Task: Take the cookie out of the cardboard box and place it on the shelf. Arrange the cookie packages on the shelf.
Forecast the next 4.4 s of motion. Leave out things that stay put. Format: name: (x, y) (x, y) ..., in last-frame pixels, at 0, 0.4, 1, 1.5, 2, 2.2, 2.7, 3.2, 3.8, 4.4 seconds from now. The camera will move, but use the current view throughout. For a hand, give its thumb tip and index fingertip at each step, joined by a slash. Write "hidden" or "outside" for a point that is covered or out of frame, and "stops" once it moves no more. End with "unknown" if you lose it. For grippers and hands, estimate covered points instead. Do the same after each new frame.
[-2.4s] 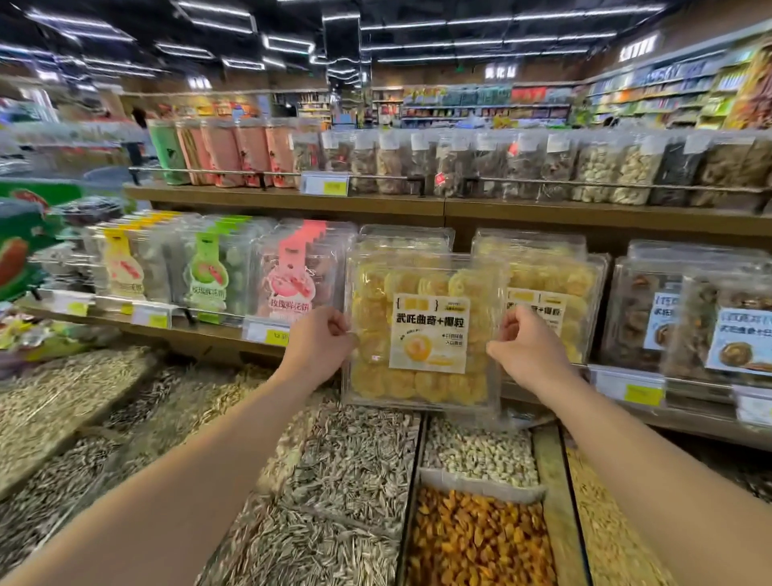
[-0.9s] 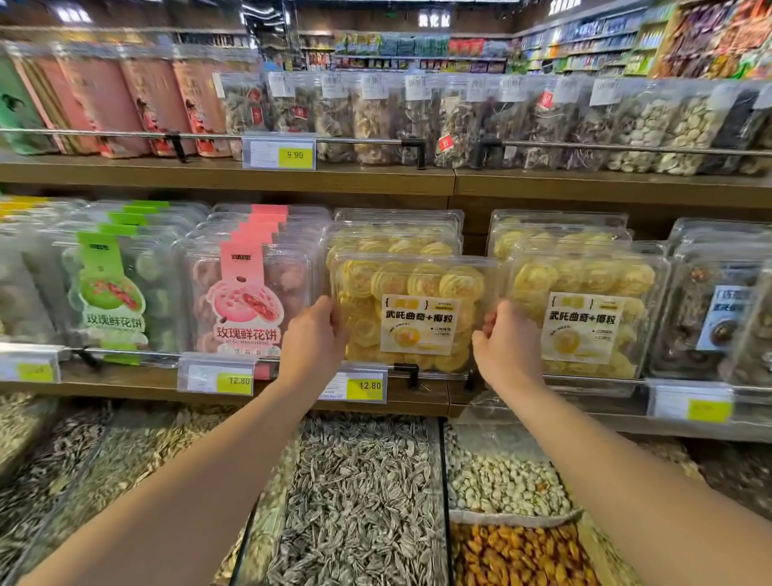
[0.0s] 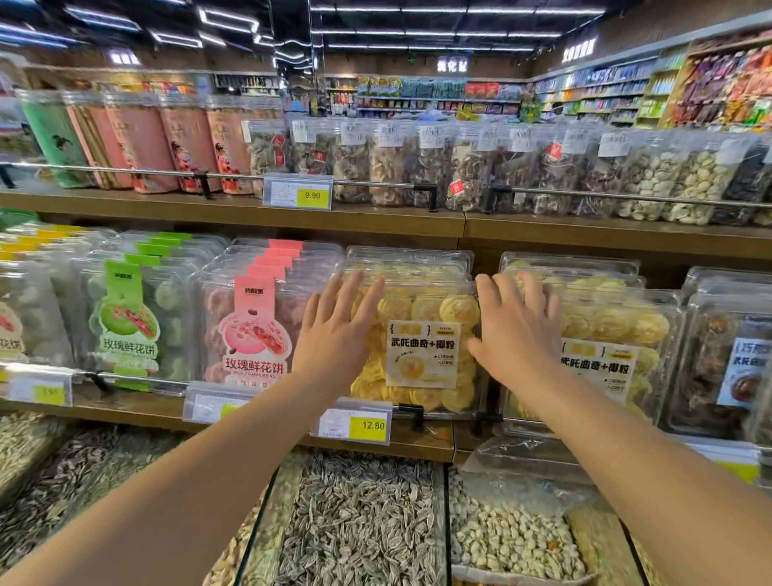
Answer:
clear box of yellow cookies: (413, 348) (400, 348) (398, 347) (406, 348) (403, 348) (402, 349) (403, 349) (400, 349) stops
left hand: (359, 346)/(376, 278) (357, 337)/(361, 270) (391, 325)/(396, 258) (398, 327)/(396, 254) (389, 325)/(395, 248) (396, 332)/(402, 255) (378, 325)/(385, 268) (368, 320)/(380, 268) (391, 321)/(390, 257) (388, 320)/(392, 261)
right hand: (470, 332)/(483, 276) (448, 333)/(466, 276) (443, 322)/(451, 262) (436, 328)/(444, 259) (431, 322)/(444, 249) (442, 331)/(454, 264) (449, 341)/(483, 276) (470, 366)/(472, 347) (458, 362)/(479, 316) (441, 307)/(462, 261)

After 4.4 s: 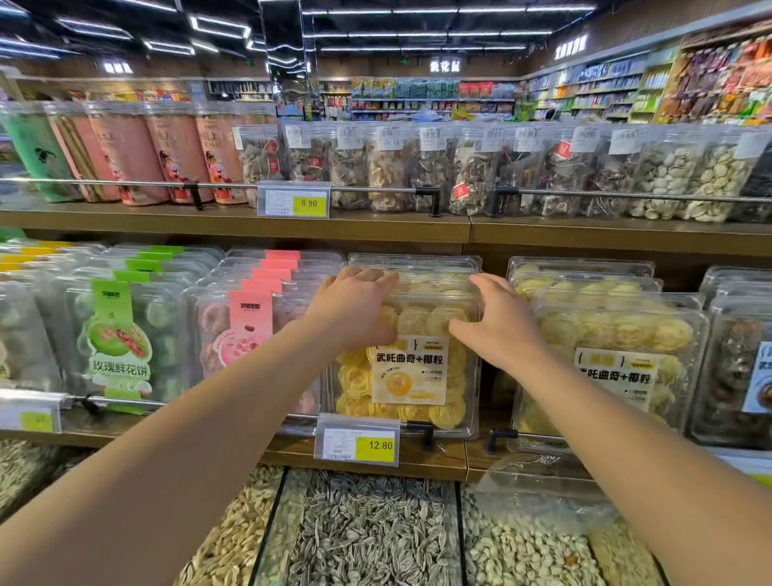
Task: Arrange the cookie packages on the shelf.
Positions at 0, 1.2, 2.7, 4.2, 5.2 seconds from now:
clear box of yellow cookies: (615, 369) (615, 369) (611, 374) (594, 377) (595, 374)
left hand: (394, 333)/(396, 270) (389, 379)/(378, 304) (600, 351)/(595, 281) (606, 332)/(585, 256) (543, 382)/(506, 355)
right hand: (449, 319)/(469, 269) (447, 362)/(455, 290) (681, 370)/(738, 329) (664, 362)/(666, 330) (648, 394)/(675, 350)

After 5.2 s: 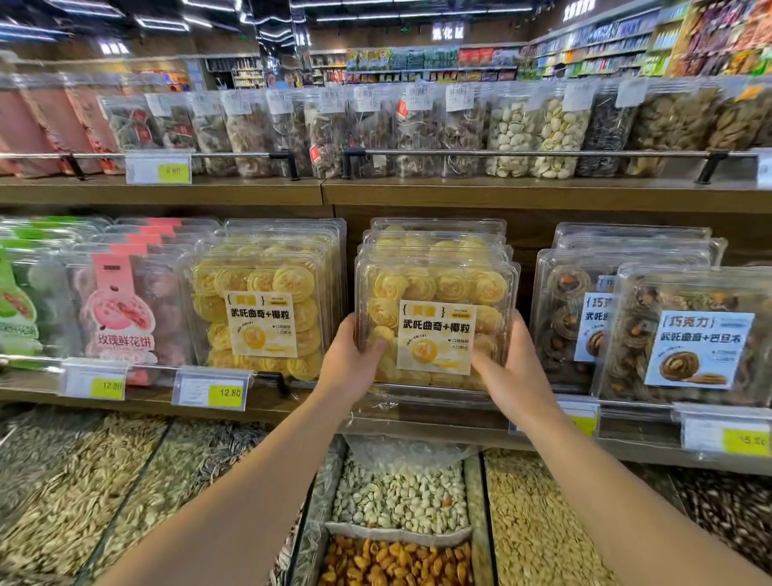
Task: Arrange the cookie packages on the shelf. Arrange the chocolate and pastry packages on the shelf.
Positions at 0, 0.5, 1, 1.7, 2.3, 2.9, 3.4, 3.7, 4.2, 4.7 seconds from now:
clear box of chocolate almond cookies: (692, 342) (692, 342) (692, 342) (692, 342) (678, 339) (650, 337) (648, 339) (647, 340) (660, 339) (661, 339)
left hand: (379, 336)/(358, 313) (377, 352)/(361, 318) (379, 357)/(362, 319) (589, 352)/(567, 318) (585, 330)/(582, 328) (586, 330)/(536, 301) (585, 330)/(566, 311) (605, 336)/(571, 306) (604, 345)/(538, 313) (711, 440)/(651, 396)
right hand: (464, 344)/(507, 304) (455, 379)/(507, 319) (458, 381)/(508, 321) (693, 376)/(709, 346) (739, 383)/(753, 351) (704, 365)/(729, 318) (696, 368)/(730, 320) (684, 366)/(709, 323) (714, 380)/(741, 346) outside

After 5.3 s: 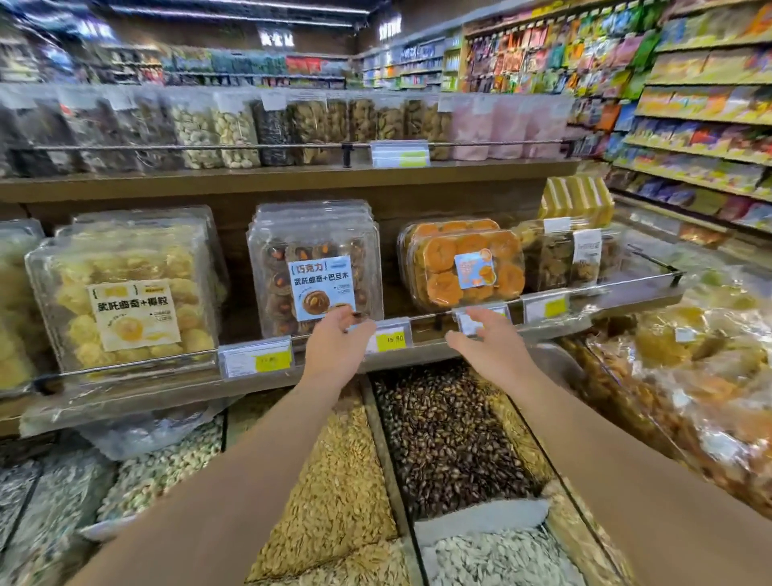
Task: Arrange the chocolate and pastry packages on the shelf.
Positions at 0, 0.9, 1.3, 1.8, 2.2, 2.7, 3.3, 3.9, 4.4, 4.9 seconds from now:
left hand: (371, 316)/(350, 305) (299, 280)/(252, 283) (293, 284)/(250, 282) (294, 297)/(254, 289) (387, 283)/(364, 267) (470, 281)/(441, 267) (459, 280)/(435, 260) (575, 258)/(532, 241) (570, 269)/(547, 254) (573, 270)/(544, 252)
right hand: (446, 329)/(466, 304) (362, 305)/(378, 266) (361, 312)/(377, 265) (362, 320)/(373, 266) (446, 283)/(449, 264) (514, 286)/(517, 264) (519, 283)/(527, 262) (611, 256)/(624, 241) (607, 264)/(616, 244) (605, 269)/(612, 241)

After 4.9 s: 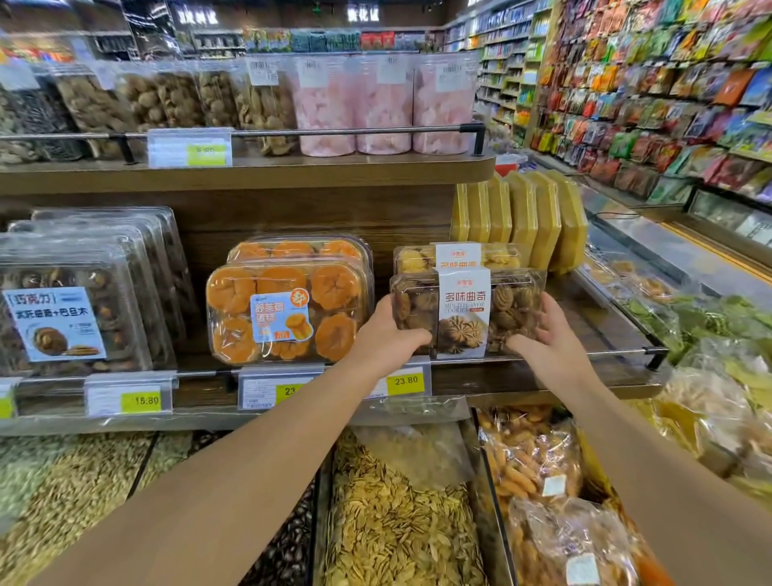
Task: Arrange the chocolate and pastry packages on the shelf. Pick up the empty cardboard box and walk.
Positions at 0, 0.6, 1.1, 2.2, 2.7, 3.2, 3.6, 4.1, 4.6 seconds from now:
clear box of brown swirl cookies with white label: (466, 312) (466, 314) (468, 315) (356, 479) hidden hidden hidden hidden hidden
left hand: (430, 335)/(410, 298) (425, 337)/(408, 304) (425, 338)/(416, 314) outside unknown
right hand: (504, 336)/(535, 290) (506, 333)/(541, 295) (506, 335)/(542, 294) outside unknown

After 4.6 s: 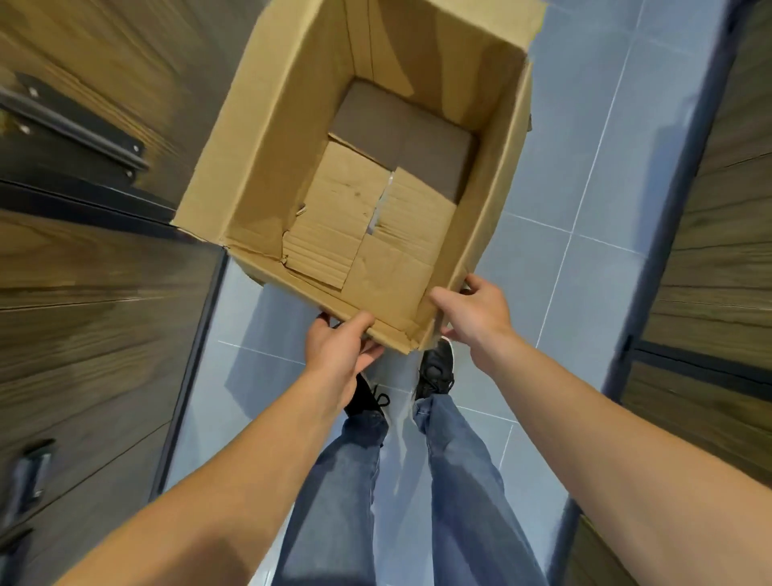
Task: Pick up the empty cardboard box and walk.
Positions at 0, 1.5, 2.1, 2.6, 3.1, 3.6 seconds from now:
open cardboard box: (374, 181) hidden hidden outside outside outside

